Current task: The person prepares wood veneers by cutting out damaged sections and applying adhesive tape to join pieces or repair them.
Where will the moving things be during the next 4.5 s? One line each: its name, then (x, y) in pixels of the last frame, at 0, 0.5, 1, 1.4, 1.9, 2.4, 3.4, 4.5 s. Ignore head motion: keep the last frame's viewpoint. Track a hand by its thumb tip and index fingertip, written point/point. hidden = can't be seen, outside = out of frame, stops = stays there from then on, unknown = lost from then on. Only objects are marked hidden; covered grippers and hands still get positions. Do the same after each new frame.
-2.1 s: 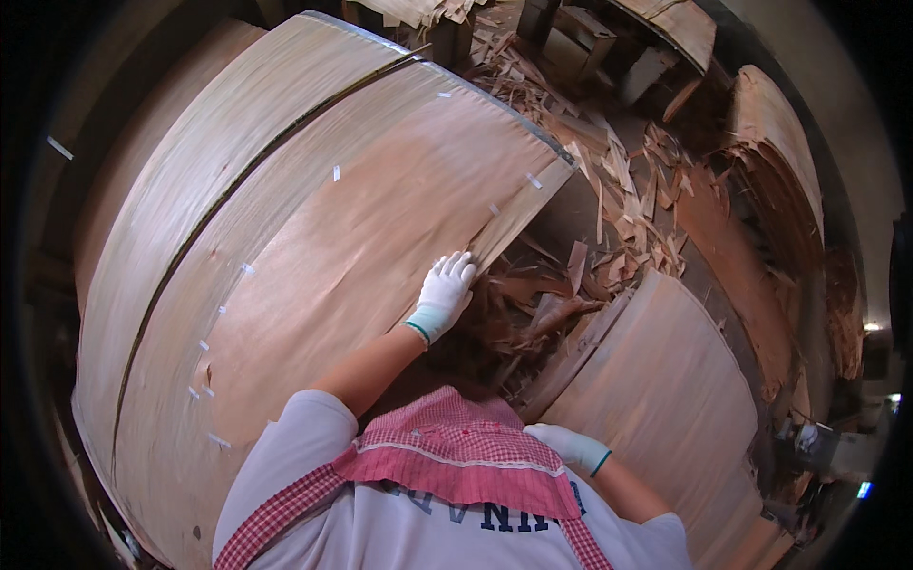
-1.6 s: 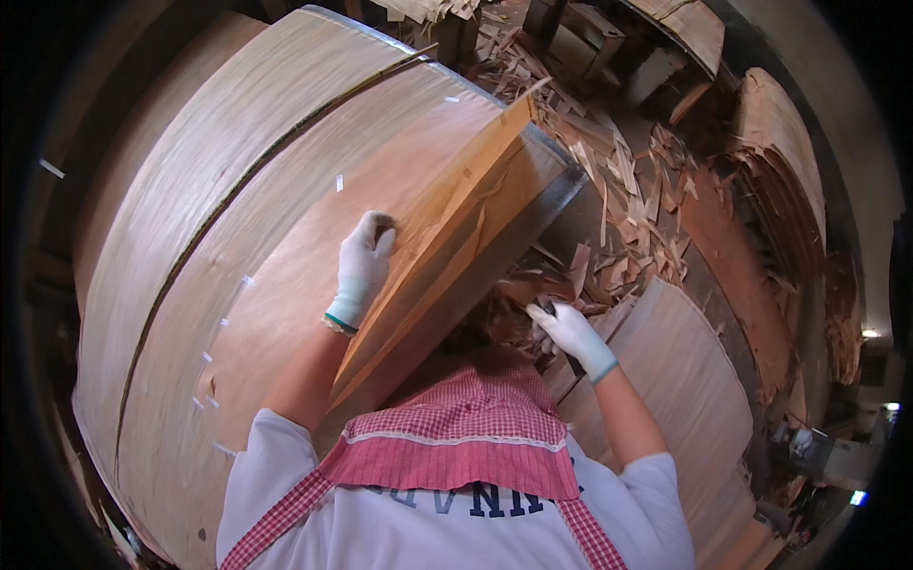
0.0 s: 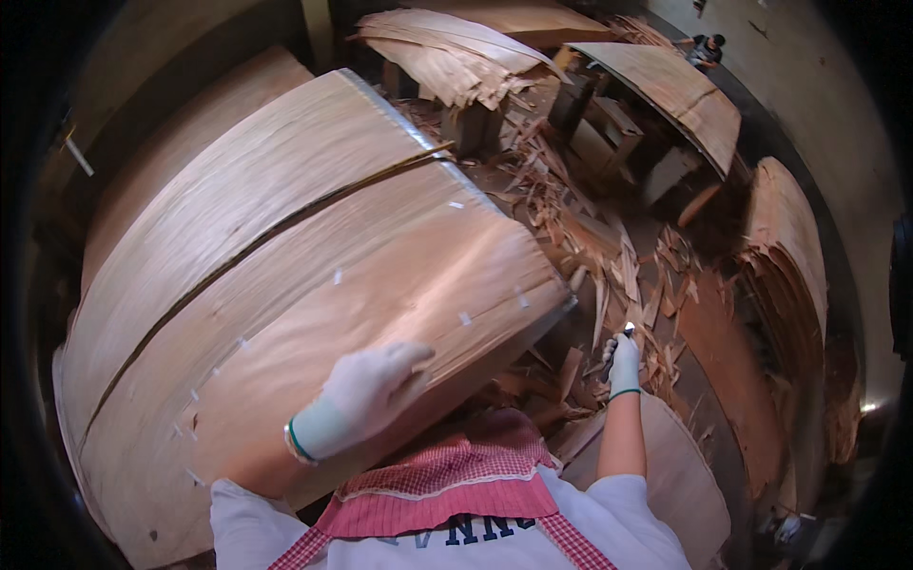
black utility knife: (626, 335) (631, 284) (659, 213) (636, 136) (626, 138) (594, 93) hidden (241, 497)
long reddish veneer strip: (478, 40) (478, 40) (478, 40) (478, 40) (503, 64) (538, 62) (538, 83) outside
large pale veneer sheet: (271, 292) (252, 279) stops
left hand: (427, 381)/(430, 357) (559, 113)/(563, 113) (589, 101)/(590, 102) (549, 83)/(546, 89) (545, 66)/(548, 70) (624, 114)/(619, 118) (552, 65)/(549, 55) outside
right hand: (617, 333)/(616, 335) (625, 283)/(610, 283) (653, 177)/(649, 182) (638, 127)/(638, 130) (626, 128)/(622, 129) (597, 96)/(597, 91) (708, 173)/(703, 167) (241, 499)/(231, 507)

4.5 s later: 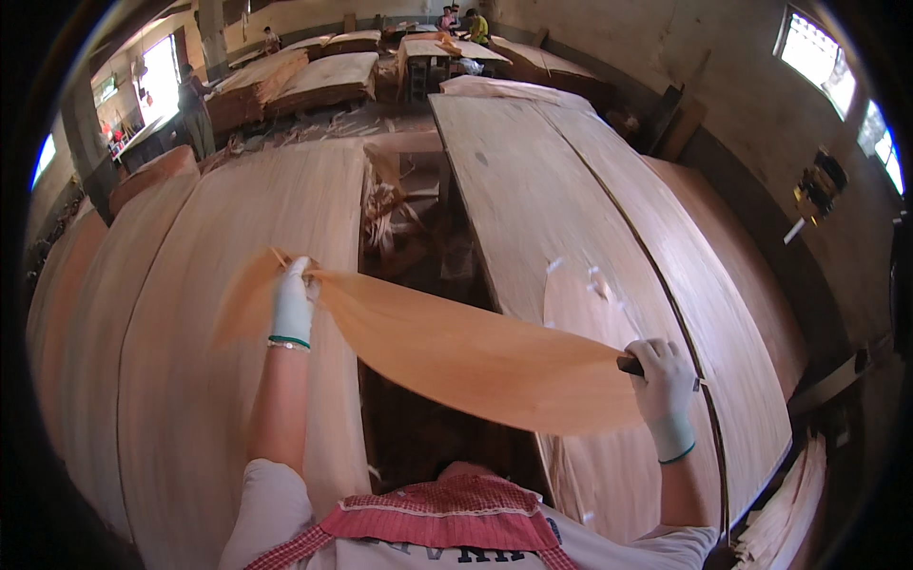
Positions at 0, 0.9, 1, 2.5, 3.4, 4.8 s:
black utility knife: (638, 368) (664, 225) (645, 216) (502, 180) (500, 167) (534, 172)
long reddish veneer strip: (464, 356) (536, 133) (541, 120) (513, 180) (513, 180) (520, 184)
left hand: (303, 258)/(302, 262) (504, 84)/(503, 83) (519, 85)/(519, 85) (479, 159)/(478, 159) (481, 158)/(487, 145) (469, 159)/(479, 158)
right hand: (632, 363)/(633, 352) (658, 213)/(667, 220) (641, 207)/(652, 211) (498, 178)/(502, 184) (501, 169)/(504, 171) (535, 175)/(539, 172)

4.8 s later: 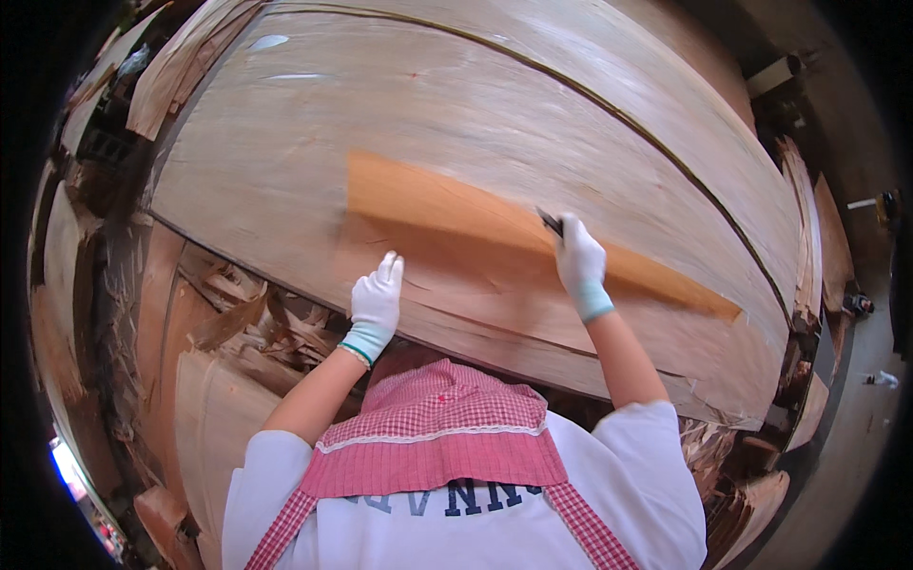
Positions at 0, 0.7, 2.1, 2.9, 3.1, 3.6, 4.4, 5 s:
black utility knife: (551, 224) (611, 132) (421, 368) (388, 304) (437, 310) (479, 263) (502, 396) (575, 343)
long reddish veneer strip: (521, 242) (548, 202) (584, 174) (584, 174) (584, 174) (584, 174) (584, 174) (611, 178)
white adhesive tape strip: hidden hidden (391, 345) (371, 288) (415, 306) (422, 309) (453, 421) hidden
left hand: (390, 282)/(397, 258) (383, 196)/(394, 178) (400, 325)/(411, 334) (384, 248)/(390, 222) (391, 273)/(407, 253) (440, 276)/(461, 255) (492, 253)/(501, 245) (538, 148)/(539, 148)
right hand: (561, 233)/(565, 223) (605, 132)/(607, 130) (401, 354)/(401, 353) (377, 301)/(380, 307) (413, 308)/(415, 317) (460, 266)/(464, 275) (474, 395)/(470, 405) (412, 474)/(416, 465)

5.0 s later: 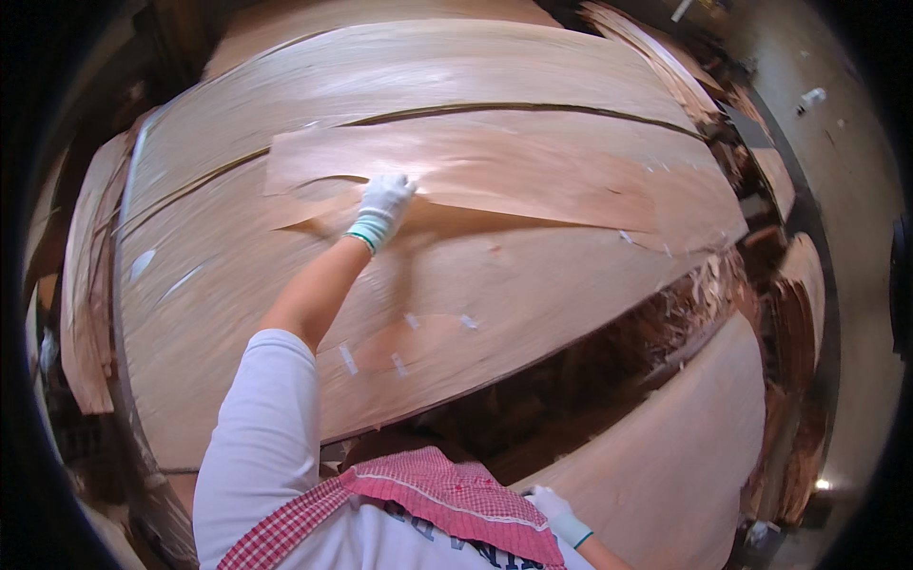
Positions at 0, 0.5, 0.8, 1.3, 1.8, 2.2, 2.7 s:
black utility knife: (552, 308) (562, 248) (540, 246) (597, 221) (634, 205) (661, 191) (349, 77)
long reddish veneer strip: (478, 171) (406, 245) (472, 241) (494, 226) (487, 218) (484, 195) (323, 256)
left hand: (407, 192)/(408, 191) (336, 286)/(341, 271) (293, 364)/(291, 349) (294, 385)/(294, 374) (321, 384)/(320, 374) (330, 404)/(326, 394) outside
right hand: (525, 499)/(522, 490) (547, 249)/(558, 246) (568, 210)/(554, 215) (585, 211)/(586, 215) (624, 196)/(620, 200) (665, 160)/(667, 140) outside

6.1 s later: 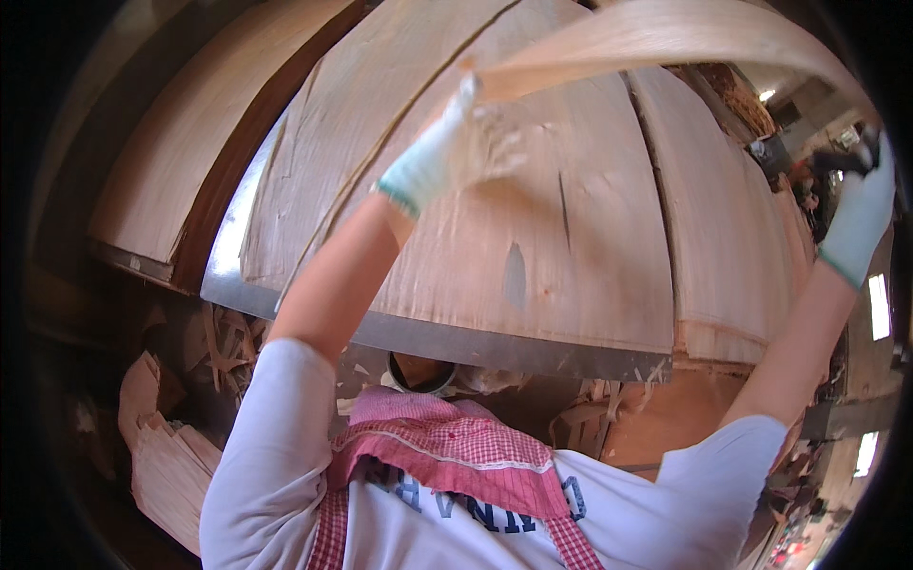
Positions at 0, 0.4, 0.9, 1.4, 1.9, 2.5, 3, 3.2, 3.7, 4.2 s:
black utility knife: hidden (715, 359) (547, 354) (501, 345) (549, 417) (587, 336) (574, 346) (574, 345) (477, 282) (615, 353)
long reddish veneer strip: (671, 36) (722, 209) (625, 251) (563, 238) (529, 251) (519, 231) (521, 239) (524, 236) (502, 215) (534, 224)
left hand: (478, 93)/(506, 121) (581, 74)/(578, 73) (556, 84)/(555, 87) (534, 282)/(529, 283) (503, 257)/(507, 253) (495, 217)/(496, 217) (491, 215)/(486, 202) (492, 221)/(491, 203) (502, 225)/(505, 217) (506, 229)/(533, 221)

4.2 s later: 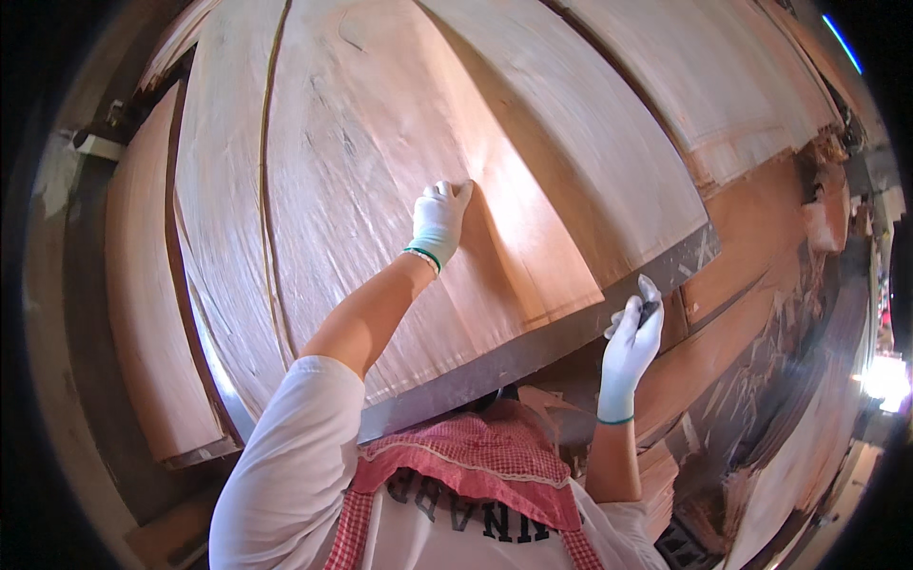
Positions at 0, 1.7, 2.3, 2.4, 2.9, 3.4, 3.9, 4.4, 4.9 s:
black utility knife: (648, 308) hidden hidden (450, 80) (600, 341) (524, 92) outside (375, 31) hidden
long reddish veneer strip: (478, 164) (472, 165) (472, 165) (472, 165) (472, 165) (472, 165) (362, 39) (328, 96) (279, 130)
left hand: (447, 210)/(469, 180) (423, 87)/(417, 60) (438, 80)/(433, 50) (415, 77)/(414, 56) (481, 114)/(484, 96) (480, 112)/(466, 103) (483, 115)/(474, 107) (315, 177)/(313, 173) (196, 335)/(190, 322)
right hand: (620, 293)/(619, 287) (541, 404)/(553, 400) (438, 61)/(443, 60) (461, 87)/(470, 86) (594, 343)/(603, 339) (506, 109)/(527, 107) (352, 12)/(363, 6) (345, 56)/(356, 64) (555, 444)/(549, 442)

